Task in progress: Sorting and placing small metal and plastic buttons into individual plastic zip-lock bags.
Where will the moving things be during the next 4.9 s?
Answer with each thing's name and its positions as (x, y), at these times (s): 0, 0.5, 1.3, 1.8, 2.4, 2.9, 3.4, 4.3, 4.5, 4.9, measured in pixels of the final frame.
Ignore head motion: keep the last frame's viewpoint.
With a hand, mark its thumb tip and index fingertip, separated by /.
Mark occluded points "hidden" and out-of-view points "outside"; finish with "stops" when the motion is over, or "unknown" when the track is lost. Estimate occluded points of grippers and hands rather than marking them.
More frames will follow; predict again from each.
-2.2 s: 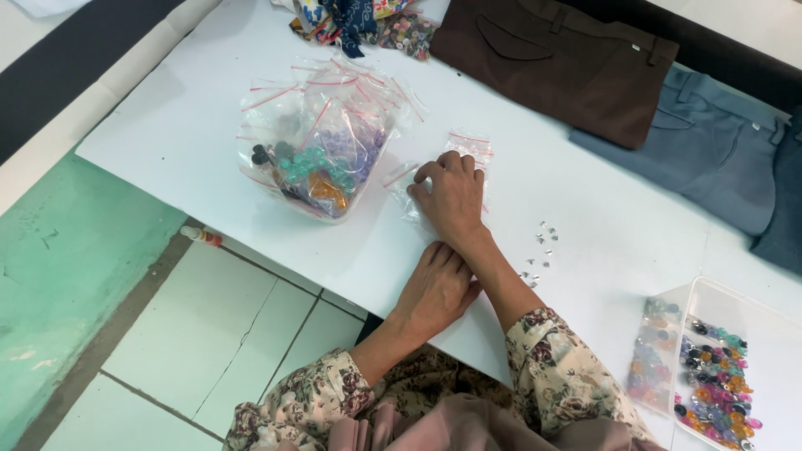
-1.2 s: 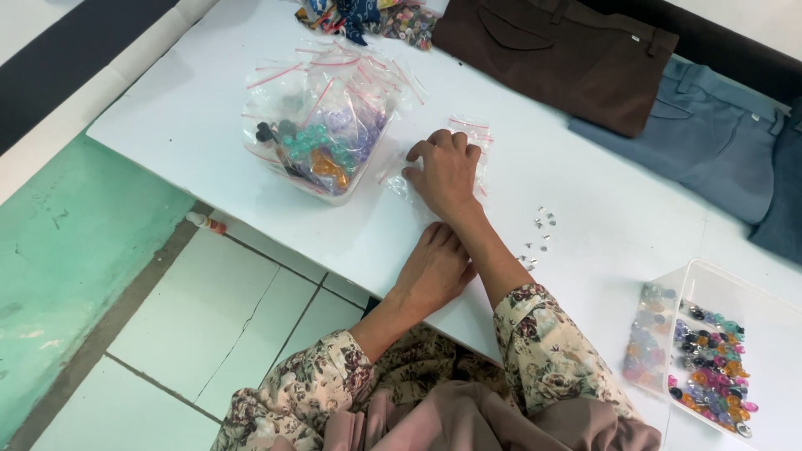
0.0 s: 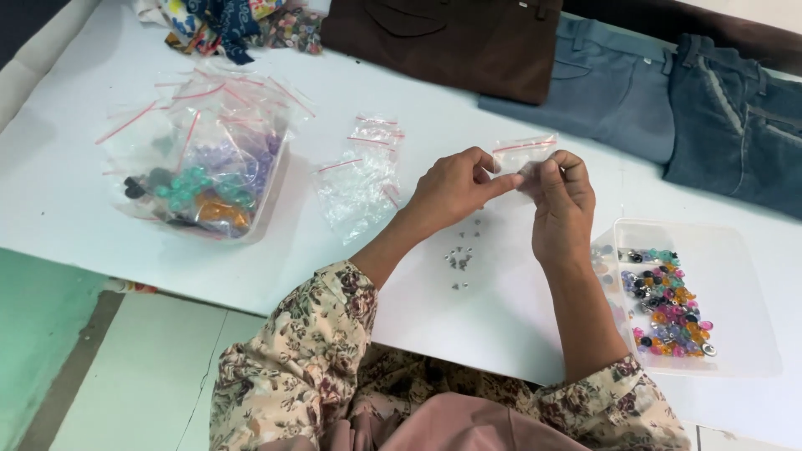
small clear zip-lock bag with red seal: (524, 160) (487, 171) (491, 186) (477, 189) (464, 160) (470, 170) (472, 179) (466, 165) stops
left hand: (514, 176)/(490, 170) (496, 170)/(488, 168) (506, 209)/(510, 151) (504, 219)/(506, 174) (482, 182)/(481, 142) (488, 193)/(489, 152) (490, 204)/(494, 164) (483, 190)/(484, 146) stops
right hand: (551, 162)/(547, 163) (518, 186)/(533, 177) (494, 195)/(496, 198) (503, 200)/(496, 200) (478, 192)/(483, 189) (478, 202)/(479, 203) (512, 180)/(510, 178) (495, 190)/(494, 186) (469, 202)/(473, 198) (441, 266)/(447, 243)

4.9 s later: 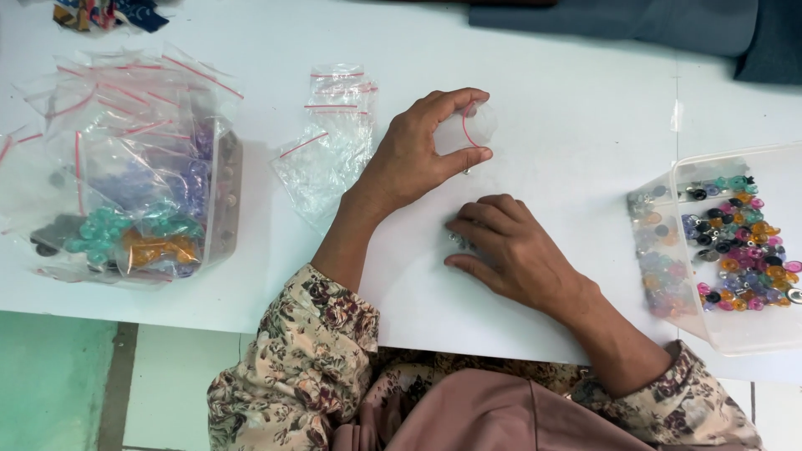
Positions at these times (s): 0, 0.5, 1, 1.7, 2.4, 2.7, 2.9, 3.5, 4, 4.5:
small clear zip-lock bag with red seal: (461, 130) (464, 133) (482, 143) (494, 163) (495, 165) (490, 162) (490, 162) (494, 168) (498, 173) (475, 137)
bunch of small silver metal buttons: (457, 238) (490, 219) (526, 198) stops
left hand: (487, 157)/(483, 95) (489, 159)/(485, 99) (503, 174)/(504, 113) (509, 189)/(515, 138) (510, 190)/(515, 140) (506, 186)/(511, 135) (505, 187)/(510, 137) (509, 193)/(516, 142) (513, 197)/(520, 146) (494, 165)/(497, 109)
right hand: (447, 259)/(452, 228) (449, 210)/(442, 178) (562, 141)/(552, 123) (537, 165)/(524, 158) (538, 161)/(531, 154) (525, 170)/(526, 165) (524, 172)/(525, 168) (536, 160)/(534, 167) (533, 160)/(527, 161) (525, 177)/(527, 169)

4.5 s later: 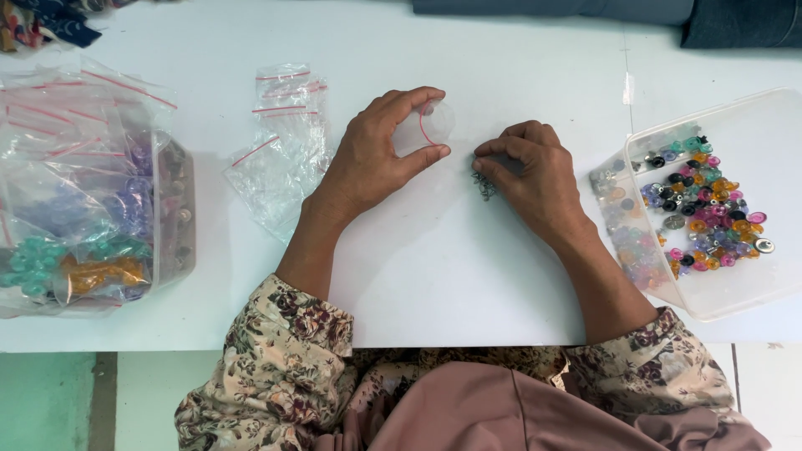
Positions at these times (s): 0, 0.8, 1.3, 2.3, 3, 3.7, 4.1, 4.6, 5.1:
small clear zip-lock bag with red seal: (422, 127) (433, 138) (439, 143) (454, 163) (420, 119) (438, 136) (442, 142) (443, 145) (447, 148)
left hand: (446, 153)/(441, 96) (452, 163)/(450, 109) (457, 168)/(457, 114) (473, 186)/(474, 134) (447, 144)/(439, 87) (459, 163)/(455, 108) (463, 167)/(460, 113) (463, 170)/(463, 117) (468, 174)/(466, 120)
right hand: (481, 163)/(482, 154) (490, 155)/(493, 156) (489, 157)/(493, 157) (481, 151)/(486, 154) (475, 173)/(477, 159) (481, 171)/(483, 171) (481, 177)/(486, 173) (476, 177)/(480, 173) (475, 173)/(479, 171)

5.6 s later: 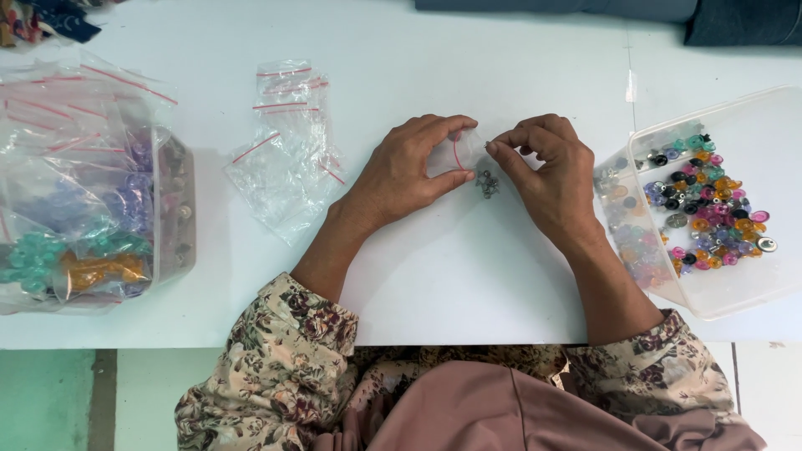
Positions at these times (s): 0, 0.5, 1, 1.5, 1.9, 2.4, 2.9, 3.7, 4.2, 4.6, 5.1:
right hand: (495, 145)/(498, 148) (484, 150)/(487, 151) (495, 146)/(496, 142) (487, 173)/(488, 166) (491, 166)/(490, 162) (498, 161)/(496, 160) (496, 154)/(496, 153) (484, 155)/(485, 154) (497, 159)/(497, 152) (493, 173)/(494, 167) (492, 166)/(494, 163)

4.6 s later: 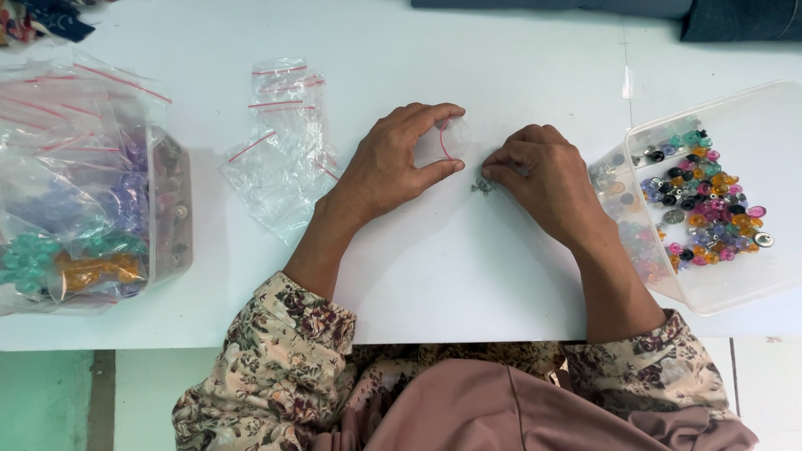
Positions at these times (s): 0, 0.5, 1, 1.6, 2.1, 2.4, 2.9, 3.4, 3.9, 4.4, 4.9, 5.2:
small clear zip-lock bag with red seal: (440, 139) (444, 142) (447, 148) (451, 153) (452, 155) (453, 156) (447, 147) (448, 148) (449, 150) (449, 150) (452, 153) (453, 156)
left hand: (460, 166)/(460, 113) (460, 169)/(461, 116) (464, 173)/(465, 121) (468, 177)/(470, 125) (471, 179)/(472, 127) (474, 181)/(477, 127) (464, 173)/(466, 120) (465, 174)/(466, 120) (465, 175)/(466, 121) (466, 174)/(467, 122) (469, 178)/(470, 125) (472, 181)/(472, 127)
right hand: (490, 171)/(491, 165) (489, 164)/(491, 160) (490, 168)/(484, 159) (487, 155)/(483, 147) (485, 155)/(481, 147) (480, 155)/(478, 144) (489, 180)/(490, 169) (487, 184)/(483, 175) (486, 176)/(490, 174) (481, 175)/(482, 171) (506, 146)/(502, 149) (500, 147)/(496, 151)

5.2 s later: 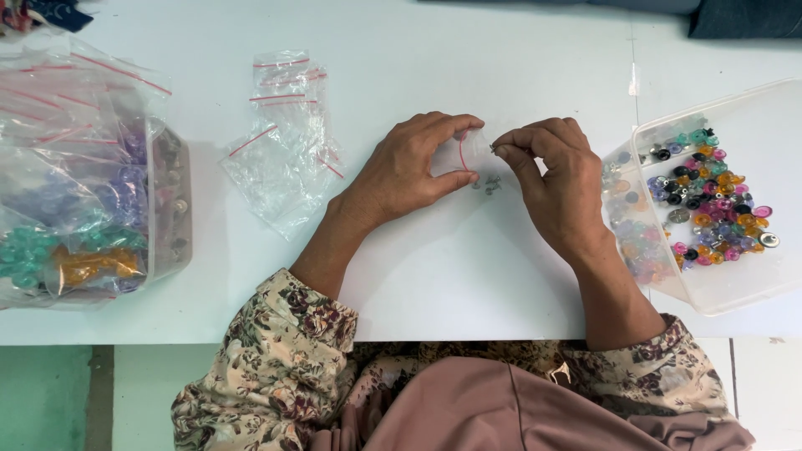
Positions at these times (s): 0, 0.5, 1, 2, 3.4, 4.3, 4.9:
right hand: (504, 144)/(501, 147) (489, 152)/(490, 152) (499, 169)/(503, 162) (508, 166)/(498, 155) (504, 159)/(509, 149) (490, 191)/(484, 186) (507, 161)/(502, 155)

